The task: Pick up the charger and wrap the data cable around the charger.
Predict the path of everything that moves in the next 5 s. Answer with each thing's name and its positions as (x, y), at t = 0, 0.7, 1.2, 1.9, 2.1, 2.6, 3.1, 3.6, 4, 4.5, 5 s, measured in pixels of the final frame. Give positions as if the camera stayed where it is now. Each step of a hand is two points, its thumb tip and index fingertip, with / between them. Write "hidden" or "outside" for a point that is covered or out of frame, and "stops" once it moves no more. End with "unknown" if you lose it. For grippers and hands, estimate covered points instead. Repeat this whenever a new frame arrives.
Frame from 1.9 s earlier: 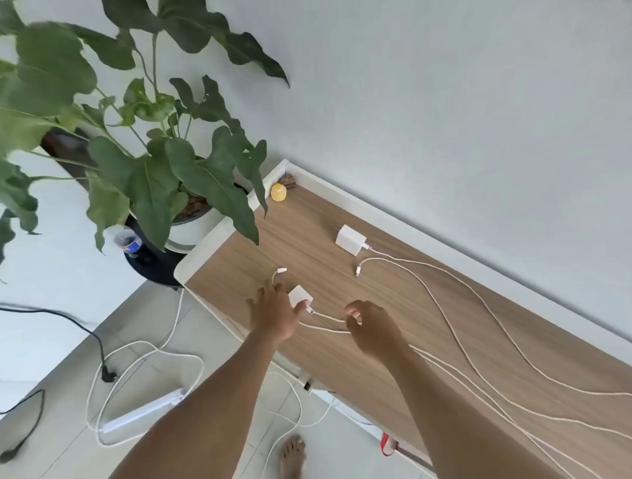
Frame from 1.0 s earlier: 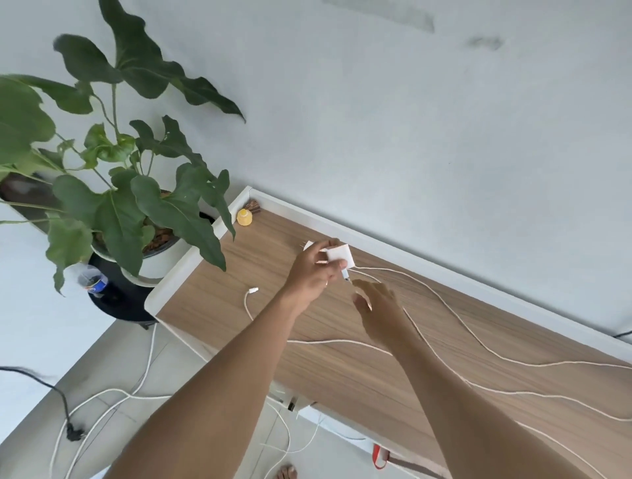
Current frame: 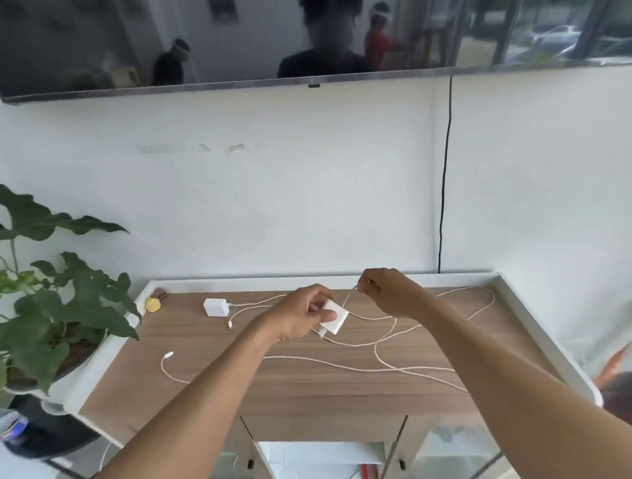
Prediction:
white charger with attached data cable: (333, 316) (360, 295) (381, 312) (382, 330) (381, 322) (381, 297) (385, 340) (362, 337) (364, 323) (362, 314) (369, 331)
left hand: (333, 313)/(337, 299) (356, 285)/(357, 292) (377, 301)/(386, 306) (385, 323)/(376, 319) (383, 303)/(380, 315) (376, 283)/(375, 291) (388, 328)/(387, 324) (374, 320)/(357, 328) (357, 313)/(361, 321) (354, 300)/(366, 311) (366, 319)/(371, 317)
right hand: (366, 283)/(360, 292) (381, 313)/(382, 326) (382, 330)/(392, 347) (390, 299)/(391, 303) (391, 295)/(391, 302) (390, 343)/(385, 352) (410, 318)/(404, 325) (369, 308)/(369, 313) (380, 313)/(373, 312) (383, 320)/(378, 319) (397, 311)/(383, 314)

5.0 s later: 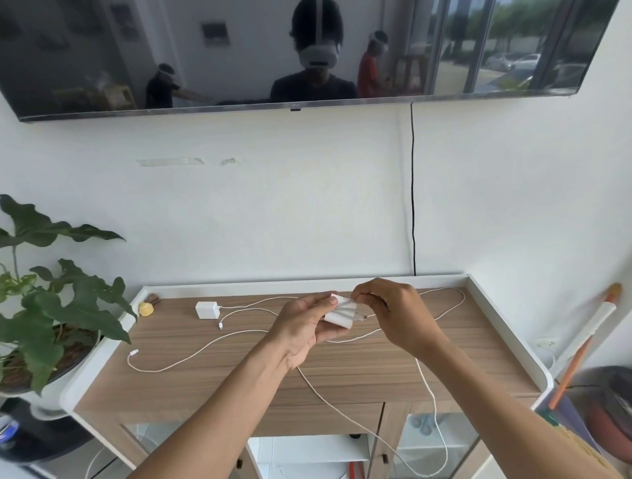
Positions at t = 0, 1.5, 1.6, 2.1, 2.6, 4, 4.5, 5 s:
white charger with attached data cable: (341, 311) (329, 296) (330, 298) (341, 318) (333, 297) (337, 318) (326, 289) (310, 297)
left hand: (338, 301)/(344, 301) (320, 295)/(321, 289) (322, 297)/(320, 290) (331, 319)/(334, 306) (323, 292)/(332, 290) (320, 311)/(331, 302) (315, 289)/(320, 285) (303, 297)/(299, 290)
right hand: (363, 294)/(352, 297) (325, 313)/(322, 329) (324, 316)/(322, 333) (344, 292)/(342, 298) (335, 305)/(324, 310) (332, 289)/(329, 301) (326, 313)/(328, 340) (330, 311)/(346, 327)

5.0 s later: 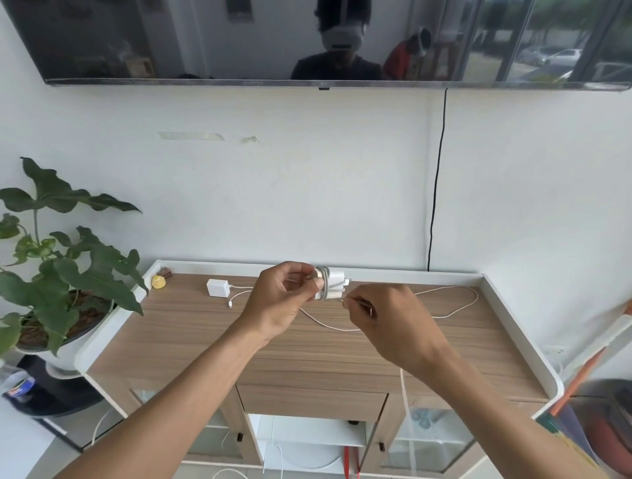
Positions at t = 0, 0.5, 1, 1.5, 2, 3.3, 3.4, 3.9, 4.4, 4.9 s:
white charger with attached data cable: (330, 282) (352, 284) (343, 248) (324, 253) (336, 272) (331, 257) (333, 265) (351, 264) (341, 259) (348, 285)
left hand: (321, 282)/(318, 275) (338, 277)/(352, 261) (329, 245)/(337, 228) (315, 247)/(324, 228) (330, 263)/(344, 248) (325, 248)/(332, 234) (329, 256)/(338, 243) (335, 256)/(355, 242) (329, 250)/(335, 236) (336, 275)/(353, 258)
right hand: (350, 299)/(365, 316) (360, 251)/(357, 261) (350, 262)/(351, 287) (342, 272)/(353, 289) (340, 246)/(344, 251) (349, 274)/(357, 292) (353, 266)/(359, 283) (368, 258)/(355, 263) (352, 281)/(366, 303) (361, 255)/(362, 266)

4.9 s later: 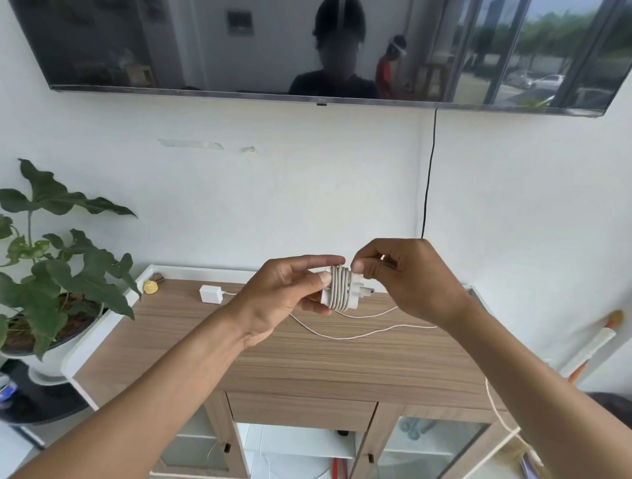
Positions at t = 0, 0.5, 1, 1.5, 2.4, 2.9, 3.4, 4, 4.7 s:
white charger with attached data cable: (342, 288) (340, 261) (325, 270) (332, 310) (331, 293) (328, 290) (333, 315) (338, 291) (339, 307)
left hand: (330, 278)/(346, 263) (327, 256)/(338, 243) (318, 262)/(327, 250) (326, 297)/(342, 288) (317, 282)/(337, 272) (318, 282)/(328, 271) (326, 302)/(341, 293) (325, 281)/(335, 272) (336, 303)/(344, 291)
right hand: (354, 261)/(355, 270) (346, 284)/(349, 309) (347, 292)/(351, 305) (348, 279)/(346, 288) (348, 300)/(349, 322) (343, 300)/(356, 315) (343, 286)/(347, 294) (337, 309)/(348, 334) (336, 316)/(340, 323)

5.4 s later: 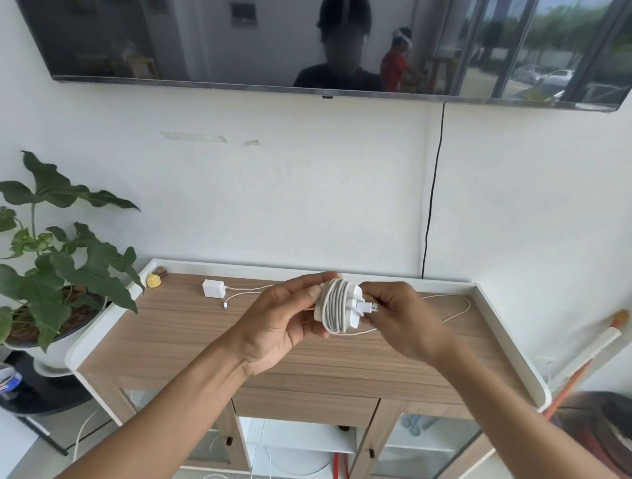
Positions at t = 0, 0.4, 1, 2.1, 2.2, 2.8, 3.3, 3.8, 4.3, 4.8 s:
white charger with attached data cable: (339, 305) (336, 296) (334, 306) (318, 300) (318, 300) (321, 296) (330, 286) (336, 280) (330, 275) (336, 278)
left hand: (323, 294)/(345, 283) (321, 290)/(333, 279) (344, 317)/(326, 292) (321, 308)/(320, 282) (321, 310)/(319, 282) (323, 302)/(323, 275) (332, 283)/(332, 266) (342, 291)/(333, 258) (336, 285)/(329, 255) (339, 286)/(335, 256)
right hand: (357, 299)/(357, 322) (355, 318)/(348, 342) (363, 312)/(352, 329) (352, 296)/(339, 291) (351, 294)/(341, 282) (375, 269)/(370, 266) (370, 274)/(368, 274) (365, 270)/(358, 277) (357, 279)/(350, 269) (359, 283)/(352, 269)

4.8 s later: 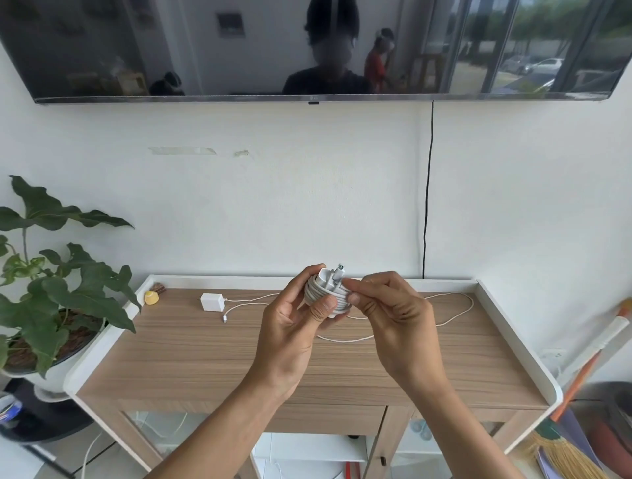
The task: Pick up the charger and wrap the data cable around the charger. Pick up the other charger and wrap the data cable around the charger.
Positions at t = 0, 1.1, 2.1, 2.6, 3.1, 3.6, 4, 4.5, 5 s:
white charger with attached data cable: (328, 291) (315, 304) (295, 307) (264, 308) (242, 346) (235, 358) stops
left hand: (332, 300)/(326, 268) (325, 313)/(313, 284) (286, 327)/(283, 299) (256, 318)/(254, 307) (233, 353)/(234, 350) (227, 361)/(229, 356) (225, 359)/(225, 356) (222, 360)/(222, 359) (228, 317)/(232, 313)
right hand: (352, 295)/(344, 281) (337, 302)/(333, 291) (303, 318)/(304, 298) (269, 316)/(270, 303) (245, 353)/(246, 346) (240, 366)/(242, 356) (243, 363)/(247, 358) (256, 359)/(255, 357) (264, 318)/(263, 325)

